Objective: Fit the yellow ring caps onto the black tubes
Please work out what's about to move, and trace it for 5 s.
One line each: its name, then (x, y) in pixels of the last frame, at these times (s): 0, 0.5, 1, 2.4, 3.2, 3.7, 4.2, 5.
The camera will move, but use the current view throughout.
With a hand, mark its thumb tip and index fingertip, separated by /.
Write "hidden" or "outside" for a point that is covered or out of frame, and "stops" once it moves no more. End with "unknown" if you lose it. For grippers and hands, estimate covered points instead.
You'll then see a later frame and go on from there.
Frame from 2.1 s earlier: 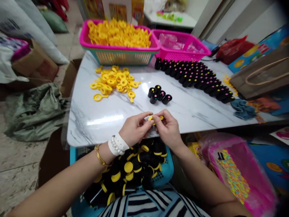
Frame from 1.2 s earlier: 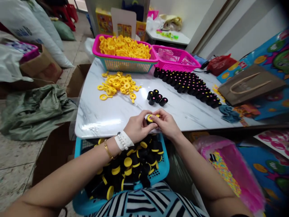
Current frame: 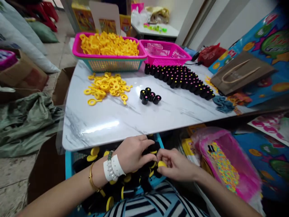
black tube: (145, 99) (145, 97) (122, 112) (139, 123) (138, 123) (142, 125) (150, 157) hidden
yellow ring cap: (124, 98) (124, 98) (124, 98) (142, 121) (142, 119) (144, 122) (152, 153) hidden
left hand: (156, 156)/(155, 144) (152, 102)/(142, 97) (127, 117)/(122, 112) (142, 127)/(142, 122) (144, 122)/(143, 120) (147, 126)/(145, 122) (147, 159)/(153, 142) (143, 117)/(143, 112)
right hand: (160, 168)/(159, 164) (157, 155)/(164, 159) (130, 107)/(131, 103) (140, 117)/(145, 118) (141, 118)/(145, 120) (142, 121)/(146, 119) (152, 155)/(153, 153) (156, 103)/(158, 98)

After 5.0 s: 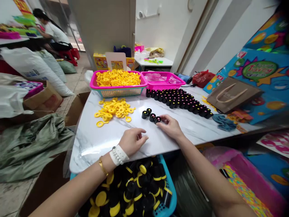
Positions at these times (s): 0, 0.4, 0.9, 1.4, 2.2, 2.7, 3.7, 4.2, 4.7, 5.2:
black tube: (158, 120) (135, 134) (130, 141) (132, 141) (130, 144) (130, 144) (130, 144) (130, 144) (131, 145) (136, 194)
yellow ring cap: (128, 119) (128, 119) (139, 130) (145, 139) (135, 141) (136, 141) (135, 141) (134, 140) (133, 140) (140, 189)
left hand: (147, 138)/(146, 133) (136, 138)/(136, 131) (132, 145)/(132, 138) (136, 146)/(134, 140) (135, 146)/(136, 143) (135, 146)/(134, 146) (134, 142)/(135, 144) (135, 146)/(136, 139) (135, 146)/(133, 134) (134, 184)/(132, 166)
right hand: (158, 124)/(160, 119) (143, 132)/(136, 130) (136, 135)/(135, 130) (142, 142)/(139, 138) (131, 139)/(135, 138) (132, 140)/(137, 139) (132, 138)/(138, 139) (138, 136)/(139, 141) (130, 141)/(135, 139) (146, 151)/(146, 152)

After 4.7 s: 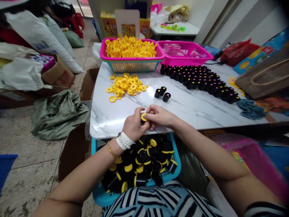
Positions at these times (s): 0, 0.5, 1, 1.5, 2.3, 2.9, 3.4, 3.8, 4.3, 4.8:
black tube: (143, 121) (148, 159) hidden hidden hidden hidden hidden hidden hidden hidden
yellow ring cap: (144, 117) (151, 157) hidden hidden hidden hidden hidden hidden hidden hidden
black tube: (166, 97) (166, 97) (155, 105) (135, 116) (136, 121) stops
yellow ring cap: hidden hidden hidden hidden (153, 115) (137, 119) stops
left hand: (146, 122)/(145, 111) (146, 153)/(144, 139) (155, 115)/(153, 103) (139, 121)/(138, 114) (142, 125)/(139, 117) (143, 128)/(140, 122) (143, 128)/(141, 123) (143, 127)/(141, 124) (138, 118)/(142, 126) (142, 126)/(143, 121)
right hand: (142, 117)/(147, 115) (160, 127)/(159, 128) (158, 109)/(156, 103) (131, 90)/(133, 86) (157, 117)/(152, 115) (136, 119)/(140, 119) (138, 118)/(143, 117) (137, 117)/(142, 117) (136, 116)/(142, 117) (139, 116)/(143, 119)

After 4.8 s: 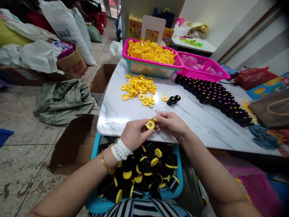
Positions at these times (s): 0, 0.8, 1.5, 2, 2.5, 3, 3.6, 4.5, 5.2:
black tube: (171, 101) (171, 101) (171, 100) (155, 115) (151, 120) (152, 122) stops
yellow ring cap: hidden hidden (155, 126) (164, 140) (155, 119) (156, 120) (158, 120) (155, 119) (158, 121)
left hand: (153, 131)/(154, 125) (150, 127)/(147, 118) (171, 105)/(167, 96) (160, 118)/(159, 112) (157, 125)/(157, 122) (160, 127)/(159, 121) (157, 128)/(156, 124) (159, 122)/(157, 124) (158, 126)/(157, 120)
right hand: (154, 119)/(155, 123) (151, 117)/(150, 117) (150, 145)/(154, 130) (168, 139)/(165, 139) (157, 114)/(157, 115) (159, 117)/(158, 118) (159, 116)/(158, 119) (157, 118)/(158, 118) (165, 118)/(163, 118)

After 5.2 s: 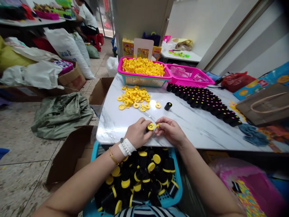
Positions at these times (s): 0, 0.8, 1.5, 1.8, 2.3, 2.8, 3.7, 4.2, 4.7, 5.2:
black tube: (149, 128) (148, 131) (149, 133) (141, 154) hidden hidden hidden hidden hidden hidden
yellow ring cap: (152, 127) (151, 130) (152, 132) (144, 150) hidden hidden hidden hidden hidden hidden
black tube: (168, 106) (168, 106) (168, 106) (168, 106) (168, 106) (168, 106) (150, 122) stops
yellow ring cap: (158, 105) (158, 105) (158, 105) (158, 105) (158, 105) (158, 105) (167, 110) (167, 110) (153, 120) (153, 120)
left hand: (153, 131)/(152, 126) (152, 136)/(152, 131) (155, 136)/(153, 132) (146, 159)/(145, 150) (126, 199)/(135, 192) (153, 136)/(151, 133) (153, 126)/(152, 120) (154, 125)/(153, 118) (154, 125)/(155, 122) (156, 121)/(153, 124)
right hand: (157, 124)/(157, 124) (151, 129)/(152, 129) (150, 129)/(150, 124) (165, 160)/(165, 151) (145, 213)/(152, 206) (172, 108)/(172, 100) (162, 111)/(162, 108) (167, 113)/(166, 108) (154, 118)/(156, 119) (153, 119)/(157, 119)

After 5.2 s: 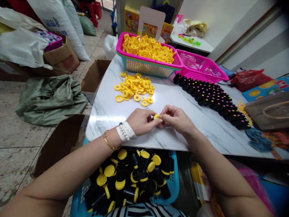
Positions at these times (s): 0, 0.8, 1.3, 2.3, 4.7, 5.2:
shallow brown cardboard box: (60, 145) (60, 145) (60, 145) (60, 145) (83, 162) hidden
left hand: (161, 120)/(157, 121) (160, 112)/(156, 118) (160, 125)/(158, 121) (160, 128)/(156, 125) (99, 185)/(97, 182) unknown
right hand: (159, 116)/(163, 116) (160, 119)/(162, 115) (159, 121)/(162, 117) (155, 120)/(153, 115) unknown

